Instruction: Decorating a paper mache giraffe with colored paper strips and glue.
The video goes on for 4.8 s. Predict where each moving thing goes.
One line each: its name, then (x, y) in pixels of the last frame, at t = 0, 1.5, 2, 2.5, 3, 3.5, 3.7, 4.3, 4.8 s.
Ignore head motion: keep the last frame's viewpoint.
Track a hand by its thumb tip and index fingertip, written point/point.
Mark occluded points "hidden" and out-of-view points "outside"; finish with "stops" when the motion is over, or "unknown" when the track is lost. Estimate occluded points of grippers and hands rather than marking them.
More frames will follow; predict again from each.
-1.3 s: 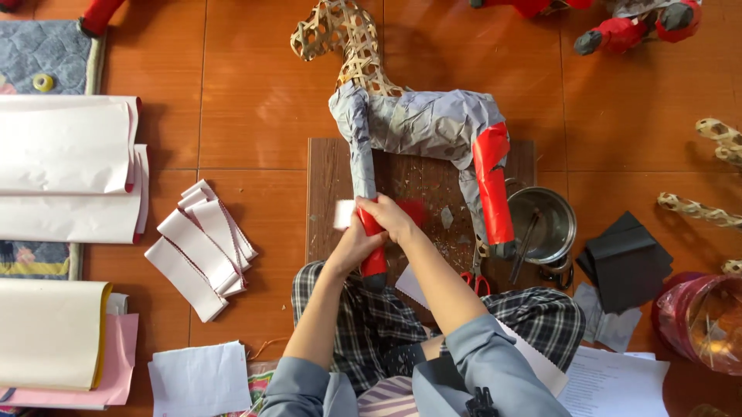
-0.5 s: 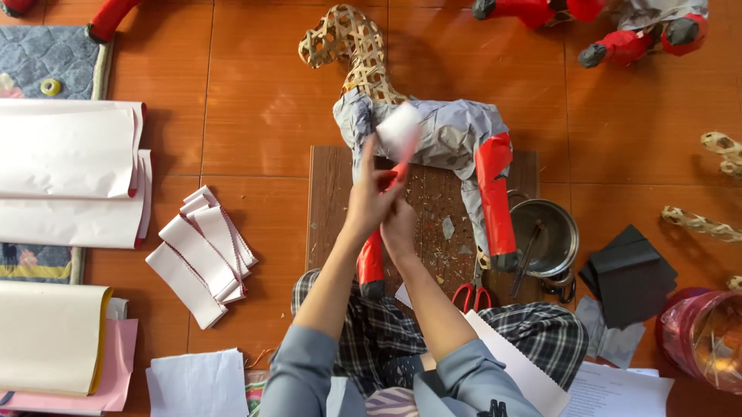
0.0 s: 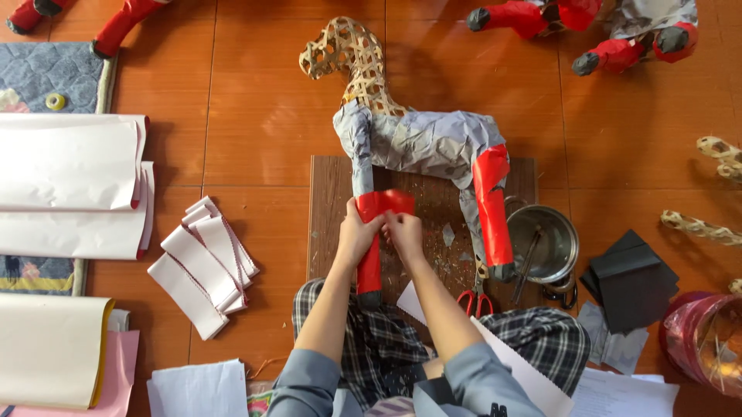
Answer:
paper mache giraffe on woven frame: (417, 144) (418, 140) (420, 138) (426, 130) (421, 132) (425, 130) (422, 130) (420, 142) (425, 140)
red paper strip with white back: (385, 204) (372, 185) (370, 203) (369, 188) (367, 188) (368, 187) (366, 183) (375, 191) (378, 188)
thin glue stick: (527, 261) (527, 261) (537, 253) (545, 246) (552, 239) (559, 244) (535, 245) (388, 200) (371, 199)
left hand: (381, 215)/(357, 196) (380, 194)/(351, 174) (359, 174)/(354, 164) (359, 158)/(373, 164) (360, 158)/(358, 172) (359, 151)/(366, 173) (346, 148)/(363, 155) (332, 163)/(360, 153) (332, 167)/(361, 155)
right hand: (381, 216)/(380, 225) (396, 178)/(397, 170) (362, 168)/(358, 164) (549, 247)/(550, 243) (543, 265)/(548, 261) (545, 278)/(543, 269) (549, 283)/(548, 272) (424, 235)/(410, 215) (399, 235)/(385, 212)

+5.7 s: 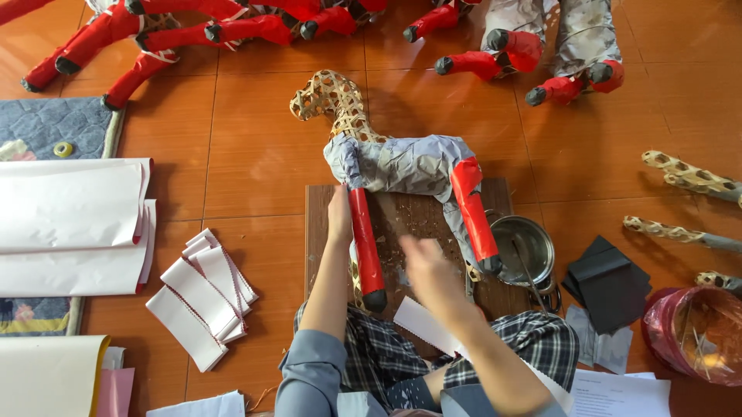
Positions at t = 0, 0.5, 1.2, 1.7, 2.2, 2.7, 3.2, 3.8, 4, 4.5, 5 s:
paper mache giraffe on woven frame: (400, 166) (396, 169) (389, 177) (393, 175) (398, 165) (396, 164) (393, 162) (394, 160) (397, 163) (385, 155) (315, 167)
red paper strip with white back: (359, 214) (356, 219) (351, 226) (360, 246) (358, 222) (356, 224) (352, 215) (355, 215) (358, 220) (374, 186) hidden
thin glue stick: (391, 218) (515, 262) (520, 275) stops
left hand: (341, 184)/(356, 188) (360, 206)/(341, 185) (360, 200)/(350, 191) (366, 199)/(347, 171) (358, 195)/(344, 176) (351, 192)/(340, 178) (344, 202)/(340, 186) (346, 197)/(339, 182) (356, 205)/(357, 194) (308, 267)/(333, 257) (399, 287)/(380, 256)
right hand: (410, 262)/(405, 250) (510, 287)/(514, 278) (358, 280)/(368, 260) (353, 284)/(369, 252) (356, 268)/(371, 239) (349, 270)/(362, 240) (351, 269)/(364, 241) (352, 262)/(364, 237) (354, 263)/(366, 238) (401, 256)/(390, 223) (536, 291)/(533, 291)

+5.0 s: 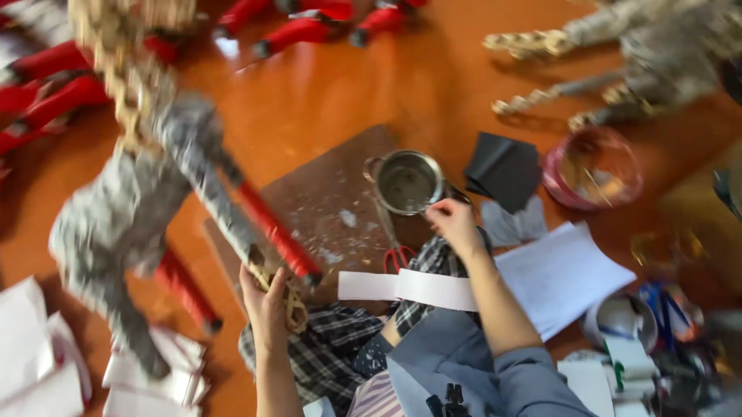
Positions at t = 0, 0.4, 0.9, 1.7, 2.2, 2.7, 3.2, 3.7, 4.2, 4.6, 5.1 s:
paper mache giraffe on woven frame: (133, 203) (189, 235) (180, 228) stops
black paper square: (506, 171) (506, 171) (506, 171) (501, 176) (504, 176) (510, 152) (510, 152) (510, 152) (505, 154) (492, 166) (300, 302)
left hand: (282, 270)/(258, 251) (261, 271)/(266, 267) unknown
right hand: (429, 210)/(429, 211) (484, 199)/(486, 201) (478, 200)/(481, 192) (484, 194)/(486, 192) (480, 202)/(485, 201) (484, 299)/(450, 287) (503, 257)/(494, 263) (484, 223)/(491, 213) (484, 211)/(492, 212) (512, 183)/(515, 188) (380, 278)/(373, 272)

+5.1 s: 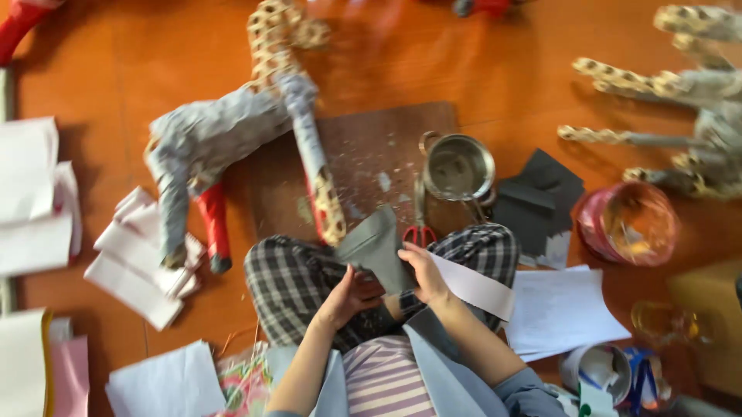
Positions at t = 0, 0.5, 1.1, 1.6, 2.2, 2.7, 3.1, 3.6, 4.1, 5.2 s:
black paper square: (377, 249) (333, 276) (342, 247) (316, 250) (323, 240) (336, 234) (344, 239) (357, 238) (343, 235) (338, 228)
left hand: (349, 268)/(370, 273) (324, 259)/(329, 252) (314, 247)/(333, 236) (315, 251)/(330, 236) (330, 227)/(333, 221) (334, 210)/(324, 202) (342, 210)/(334, 195) (348, 212)/(340, 203) (339, 206)/(337, 200) (339, 204)/(334, 204)
right hand: (408, 251)/(401, 242) (382, 247)/(374, 235) (384, 235)/(389, 200) (342, 237)/(346, 230) (336, 213)/(339, 205) (337, 211)/(337, 201) (338, 209)/(336, 206) (360, 245)/(360, 246) (353, 224)/(351, 213) (387, 249)/(389, 230)

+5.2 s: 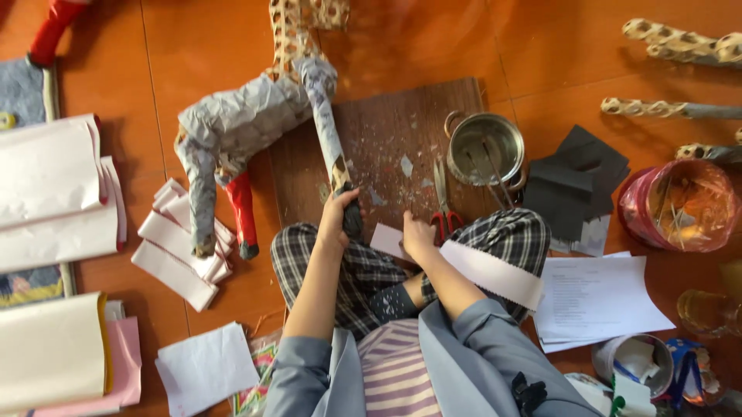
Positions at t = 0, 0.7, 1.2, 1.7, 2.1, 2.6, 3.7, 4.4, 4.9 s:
black paper square: (351, 214) (349, 219) (351, 216) (352, 215) (352, 216) (359, 234) (361, 232) hidden hidden
long red paper strip with white back: (489, 275) (456, 160) (457, 200) (453, 203) (438, 196) (412, 246) (407, 215) (412, 216) (436, 182)
left hand: (354, 189)/(350, 189) (348, 186)/(349, 194) (342, 183)/(347, 189) (340, 177)/(353, 187) (335, 181)/(356, 191) (339, 182)/(360, 191) (330, 207)/(336, 211) (366, 208)/(350, 198) (365, 209)/(342, 194)
right hand: (406, 233)/(408, 214) (458, 138)/(459, 137) (451, 151)/(447, 151) (449, 145)/(445, 145) (433, 141)/(424, 129) (350, 225)/(334, 215) (380, 208)/(381, 218) (371, 208)/(370, 202) (398, 225)/(390, 213)

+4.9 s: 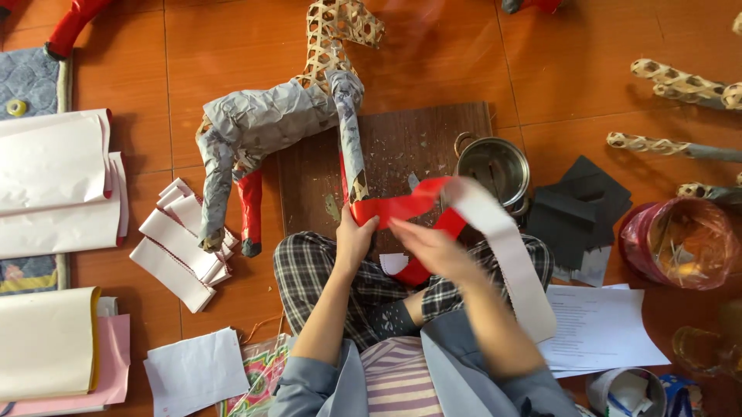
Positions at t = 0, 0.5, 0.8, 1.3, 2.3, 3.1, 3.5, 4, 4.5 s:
paper mache giraffe on woven frame: (276, 118) (276, 114) (285, 109) (275, 113) (275, 114) (264, 115) (258, 123) (272, 125) (268, 125)
black paper square: hidden (368, 242) (362, 245) hidden hidden hidden hidden (367, 258) (362, 264)
long red paper strip with white back: (452, 191) (343, 214) (321, 201) (379, 133) (365, 203) (395, 130) (359, 184) (323, 178) (401, 137)
left hand: (376, 216)/(353, 200) (366, 213)/(352, 196) (330, 203)/(289, 188) (407, 186)/(409, 146) (376, 226)/(345, 192) (378, 172)/(358, 134) (361, 190)/(339, 178) (366, 193)/(325, 170) (380, 160)/(355, 119)
right hand: (407, 233)/(400, 222) (352, 204)/(349, 203) (350, 202)/(346, 205) (387, 203)/(381, 191) (349, 190)/(345, 193) (371, 183)/(365, 182) (371, 188)/(364, 198) (346, 175)/(339, 173) (370, 169)/(365, 171)

